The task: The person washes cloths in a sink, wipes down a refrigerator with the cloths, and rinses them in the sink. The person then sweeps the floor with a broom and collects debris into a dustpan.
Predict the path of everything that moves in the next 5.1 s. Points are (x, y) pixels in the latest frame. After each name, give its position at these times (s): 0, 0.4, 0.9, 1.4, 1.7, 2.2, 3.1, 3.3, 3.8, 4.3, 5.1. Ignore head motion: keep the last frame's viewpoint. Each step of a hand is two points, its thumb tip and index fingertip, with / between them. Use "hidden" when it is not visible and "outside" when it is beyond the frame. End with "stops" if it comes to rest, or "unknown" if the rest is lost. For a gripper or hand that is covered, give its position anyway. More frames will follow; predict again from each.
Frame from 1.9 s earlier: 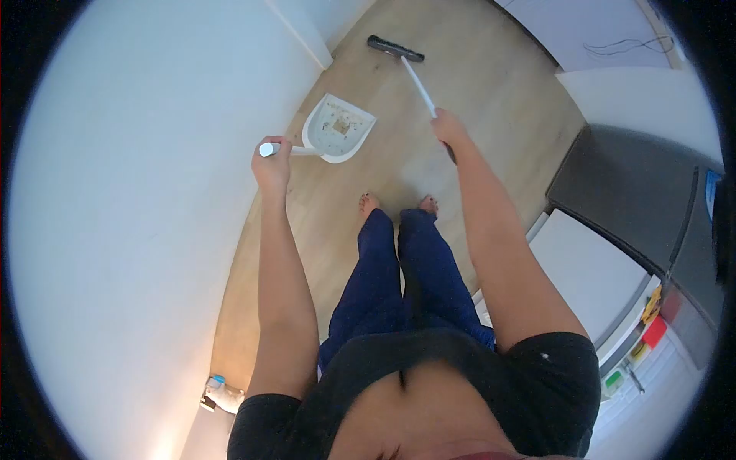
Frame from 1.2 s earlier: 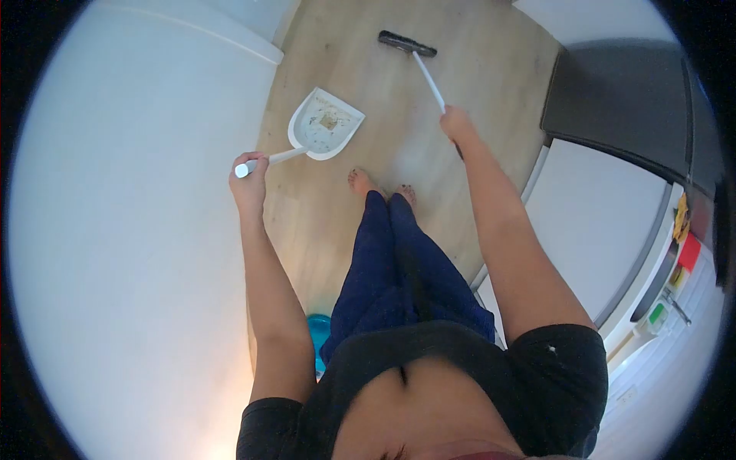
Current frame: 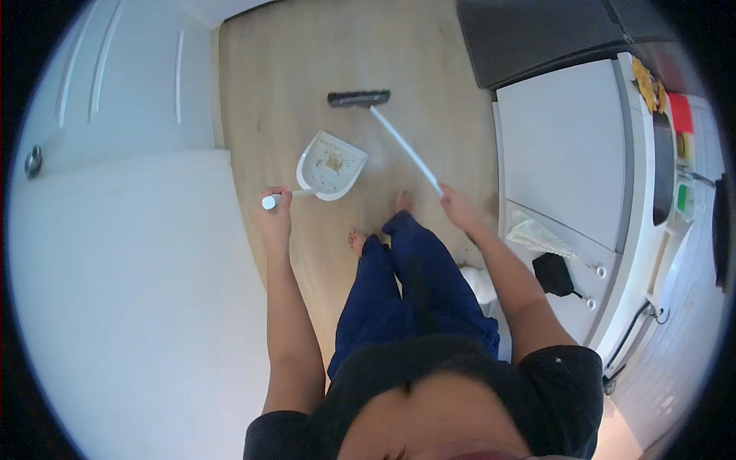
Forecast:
broom with white handle and black head: (389, 127) (409, 19) (435, 70) (434, 17) (441, 38) (457, 139) (440, 191) (460, 181) (367, 211) (380, 191) (362, 182)
white long-handled dustpan: (329, 168) (390, 72) (424, 60) (392, 75) (379, 82) (374, 119) (338, 172) (333, 185) (318, 193) (310, 191) (282, 217)
left hand: (286, 191)/(283, 192) (345, 105)/(341, 109) (404, 87)/(399, 88) (349, 105)/(344, 108) (333, 114)/(329, 120) (324, 147)/(319, 150) (288, 204)/(286, 202) (287, 210)/(285, 207) (295, 207)/(293, 204) (294, 193)/(292, 190) (248, 242)/(246, 241)
right hand: (440, 198)/(439, 180) (438, 60)/(436, 55) (488, 136)/(483, 132) (461, 57)/(460, 55) (468, 85)/(469, 78) (477, 213)/(480, 200) (440, 274)/(448, 265) (449, 250)/(457, 239) (374, 282)/(379, 269) (375, 253)/(383, 245) (366, 249)/(375, 239)

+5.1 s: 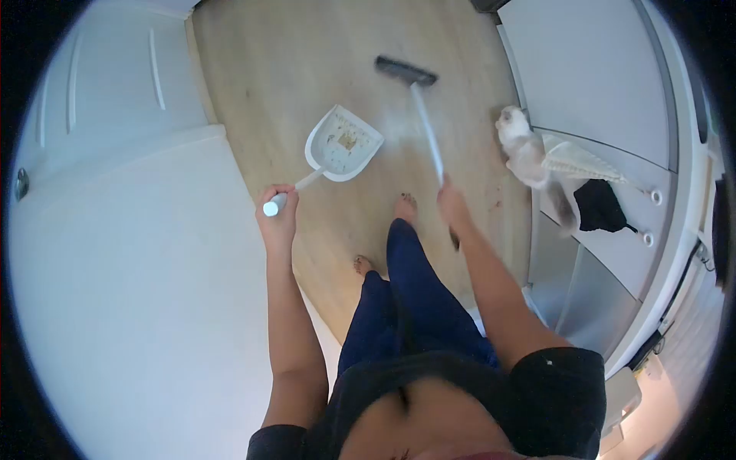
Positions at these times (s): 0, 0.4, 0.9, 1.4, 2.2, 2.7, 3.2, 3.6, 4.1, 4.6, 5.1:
broom with white handle and black head: (422, 108) (403, 78) (330, 162) (344, 59) (304, 53) (293, 147) (282, 79) (292, 165) (258, 150) (297, 122) (341, 183)
white long-handled dustpan: (340, 147) (310, 167) (278, 194) (274, 174) (262, 168) (254, 191) (251, 194) (248, 207) (250, 209) (258, 207) (281, 200)
left hand: (291, 193)/(288, 191) (264, 226)/(262, 226) (250, 239)/(249, 239) (247, 226)/(246, 227) (243, 222)/(242, 223) (241, 228)/(240, 230) (240, 229)/(239, 230) (239, 233)/(239, 234) (238, 231)/(237, 233) (240, 229)/(239, 232) (244, 234)/(242, 235)
right hand: (440, 188)/(446, 177) (440, 147)/(440, 139) (378, 220)/(379, 208) (370, 93)/(373, 91) (330, 78)/(334, 75) (350, 187)/(345, 172) (306, 104)/(312, 102) (339, 207)/(336, 192) (312, 180)/(311, 168) (325, 161)/(328, 152) (388, 256)/(390, 239)

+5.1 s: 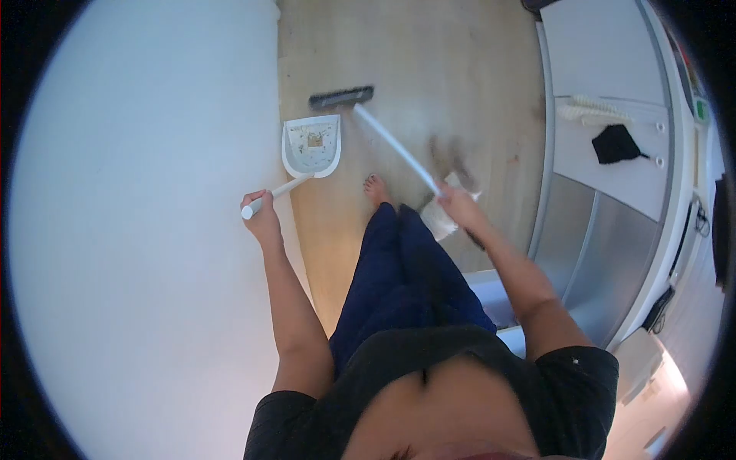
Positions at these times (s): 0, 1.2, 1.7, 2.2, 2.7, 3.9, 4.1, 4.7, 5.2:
broom with white handle and black head: (378, 127) (493, 173) (478, 107) (486, 136) (487, 181) (476, 293) (469, 304) (452, 303) (483, 272)
white long-handled dustpan: (312, 148) (381, 220) (426, 209) (438, 188) (412, 218) (398, 277) (396, 277) (393, 283) (424, 246)
left hand: (266, 192)/(264, 195) (303, 225)/(297, 220) (346, 235)/(338, 229) (363, 218)/(360, 215) (336, 229)/(336, 227) (330, 272)/(326, 271) (329, 267)/(327, 267) (322, 259)/(318, 253) (366, 215)/(365, 208)
right hand: (439, 200)/(436, 183) (472, 256)/(482, 240) (476, 183)/(477, 169) (487, 213)/(492, 210) (472, 258)/(478, 248) (437, 338)/(444, 330) (430, 362)/(438, 353) (409, 366)/(406, 357) (469, 315)/(467, 309)

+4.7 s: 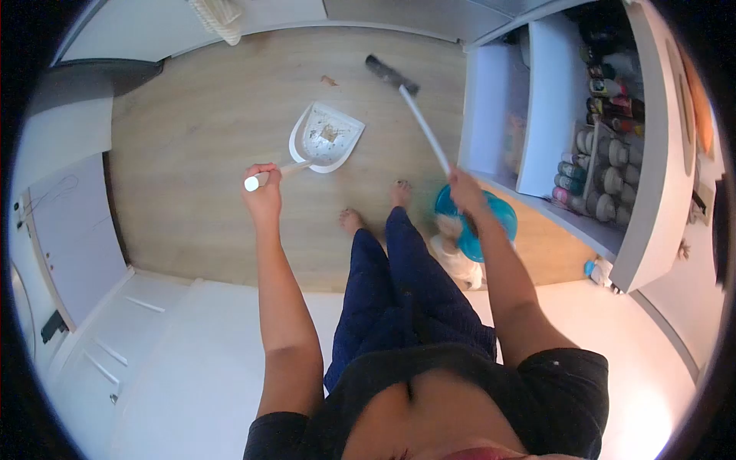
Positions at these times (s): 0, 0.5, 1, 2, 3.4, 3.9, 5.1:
broom with white handle and black head: (414, 109) (435, 74) (429, 67) (377, 84) (401, 87) (371, 54) (311, 59)
white long-handled dustpan: (324, 140) (322, 111) (292, 97) (302, 108) (345, 132) (350, 144) (341, 140)
left hand: (275, 170)/(271, 170) (273, 138)/(270, 136) (264, 130)/(262, 127) (268, 128)/(266, 127) (314, 184)/(311, 185) (333, 198)/(327, 198) (329, 207)/(326, 206)
right hand: (451, 176)/(449, 175) (466, 105)/(465, 105) (474, 106)/(473, 106) (401, 132)/(405, 134) (447, 138)/(444, 124) (397, 89)/(397, 88) (369, 80)/(369, 77)

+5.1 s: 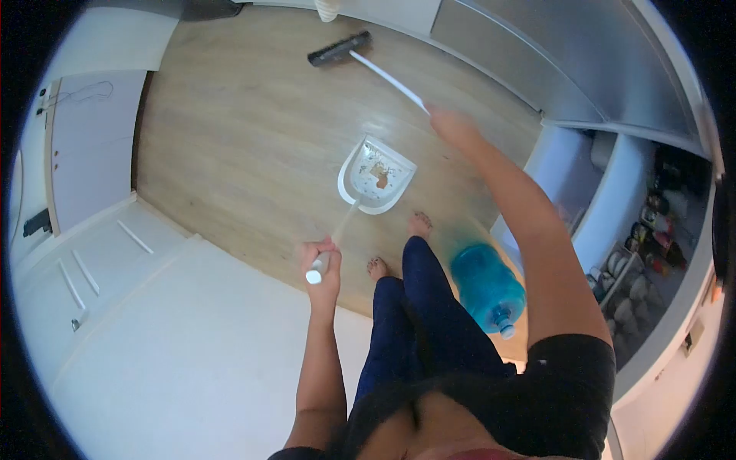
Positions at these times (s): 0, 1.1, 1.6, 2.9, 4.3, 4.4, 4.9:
broom with white handle and black head: (373, 67) (466, 203) (536, 165) (490, 220) (465, 269) (444, 262) (439, 262)
white long-handled dustpan: (374, 178) (397, 215) (401, 249) (359, 286) (346, 280) (346, 281) (339, 279)
left hand: (334, 251)/(331, 250) (344, 266)/(343, 265) (343, 281)/(343, 283) (310, 303)/(308, 304) (327, 296)/(324, 294) (330, 300)/(327, 298) (324, 299)/(321, 295)
right hand: (430, 116)/(430, 111) (478, 289)/(483, 274) (535, 224)/(538, 213) (485, 290)/(493, 276) (442, 314)/(441, 313) (418, 313)/(420, 311) (414, 314)/(415, 310)

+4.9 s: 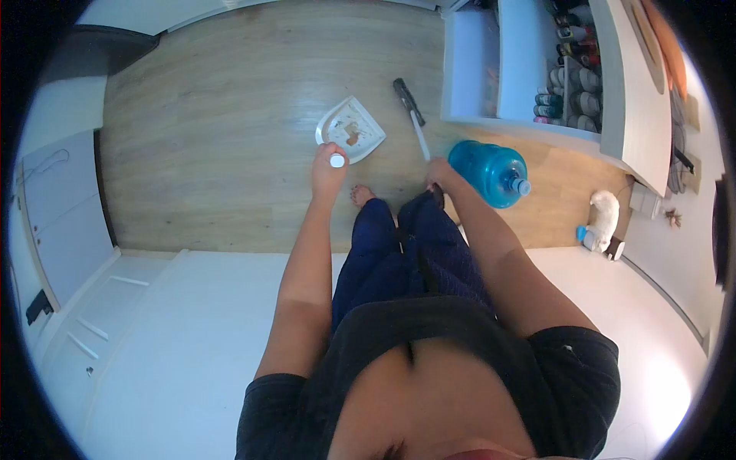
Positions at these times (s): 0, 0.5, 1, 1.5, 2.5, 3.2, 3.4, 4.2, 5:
broom with white handle and black head: (416, 124) (427, 71) (389, 111) (404, 55) (357, 35) (336, 54) (339, 68) (378, 119) (420, 142)
white long-handled dustpan: (350, 131) (347, 119) (364, 106) (362, 102) (337, 117) (326, 139) (325, 137) (370, 221) (369, 211)
left hand: (344, 157)/(340, 153) (320, 146)/(315, 145) (351, 121)/(347, 119) (346, 131)/(342, 130) (333, 156)/(329, 157) (325, 182)/(321, 183) (319, 175)/(315, 175) (366, 258)/(363, 258) (368, 244)/(366, 245)
right hand: (420, 175)/(419, 174) (437, 116)/(437, 117) (423, 150)/(425, 146) (425, 90)/(424, 89) (377, 58)/(380, 60) (375, 67)/(372, 64) (373, 88)/(372, 84) (415, 137)/(413, 131) (446, 170)/(447, 169)

